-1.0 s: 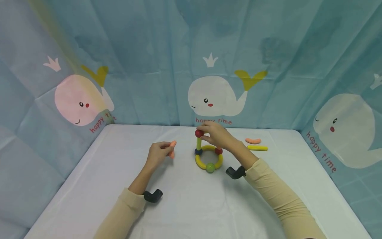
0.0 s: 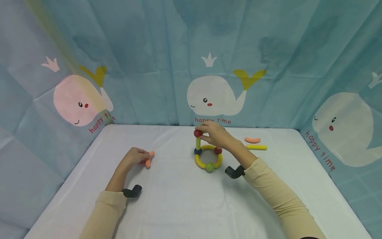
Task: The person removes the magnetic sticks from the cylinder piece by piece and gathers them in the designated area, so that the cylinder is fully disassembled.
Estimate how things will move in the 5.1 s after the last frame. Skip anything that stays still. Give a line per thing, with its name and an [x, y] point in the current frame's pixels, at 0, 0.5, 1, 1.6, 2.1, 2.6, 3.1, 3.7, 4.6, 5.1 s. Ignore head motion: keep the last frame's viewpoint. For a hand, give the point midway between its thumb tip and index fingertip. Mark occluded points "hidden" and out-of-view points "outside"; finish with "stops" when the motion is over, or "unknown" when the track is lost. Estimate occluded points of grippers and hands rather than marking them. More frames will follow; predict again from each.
curved yellow magnetic stick: hidden hidden [207, 130] [207, 130] [208, 130] [208, 130] [207, 130] [207, 131] [213, 136] [213, 135]
left hand: [144, 157] [142, 159] [141, 154] [176, 133] [196, 131] stops
right hand: [193, 135] [193, 135] [195, 133] [204, 126] [201, 131] [201, 132] [201, 132] [202, 133] [203, 133] [210, 130]

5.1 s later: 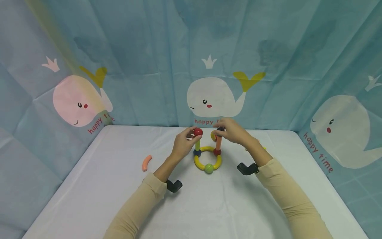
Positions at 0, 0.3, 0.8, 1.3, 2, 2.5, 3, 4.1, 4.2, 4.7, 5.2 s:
curved yellow magnetic stick: [213, 135] [213, 135] [213, 135] [213, 135] [212, 141] [214, 143] [209, 149] [161, 159] [160, 160] [157, 163] [156, 163]
left hand: [195, 132] [195, 133] [190, 145] [203, 146] [210, 141] [212, 143] [206, 149] [157, 159] [155, 160] [151, 162] [149, 160]

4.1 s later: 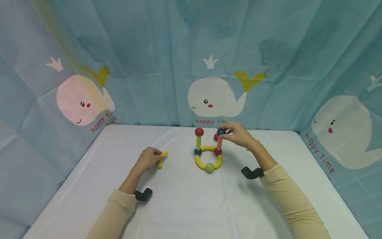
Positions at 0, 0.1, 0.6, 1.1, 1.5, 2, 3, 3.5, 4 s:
curved yellow magnetic stick: [162, 158] [161, 159] [158, 161] stops
red magnetic ball: [199, 131] [199, 131] [199, 131] [199, 131] [199, 131] [199, 131] [198, 132] [199, 132] [202, 110]
left hand: [158, 158] [156, 159] [152, 161] [150, 159] [161, 151] [186, 142] [197, 138] stops
right hand: [216, 134] [216, 134] [216, 134] [216, 134] [215, 134] [215, 131] [192, 135] [193, 136] [196, 113]

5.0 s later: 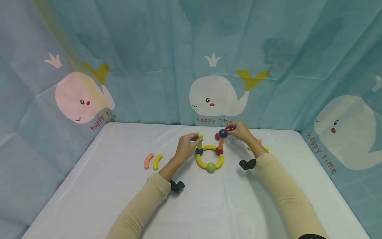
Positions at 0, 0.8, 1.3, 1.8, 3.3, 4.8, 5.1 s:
red magnetic ball: [230, 128] [226, 137] stops
blue magnetic ball: [223, 133] [223, 133] [223, 133] [223, 133] [223, 134] [227, 124] [232, 129]
left hand: [198, 138] [198, 137] [198, 137] [198, 136] [218, 140] stops
right hand: [224, 130] [220, 138] [220, 138] [222, 135] [217, 133] [222, 124] [227, 129]

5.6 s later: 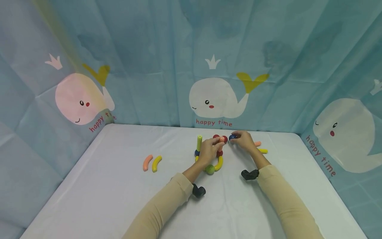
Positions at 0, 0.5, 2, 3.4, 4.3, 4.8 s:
left hand: [219, 140] [220, 140] [220, 138] [194, 143] [197, 152] [195, 153]
right hand: [228, 137] [227, 139] [229, 135] [199, 138] [195, 142] [195, 141]

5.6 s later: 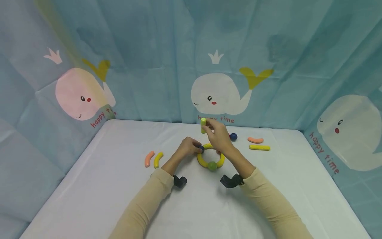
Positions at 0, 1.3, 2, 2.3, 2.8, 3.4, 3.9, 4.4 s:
straight lime green magnetic stick: [203, 125] [255, 147] [258, 155] stops
left hand: [198, 149] [198, 150] [198, 150] [198, 150] [198, 150] [199, 148] [212, 147] [219, 150]
right hand: [199, 124] [252, 147] [255, 157] [255, 157] [254, 155] [239, 146] [225, 139] [220, 140]

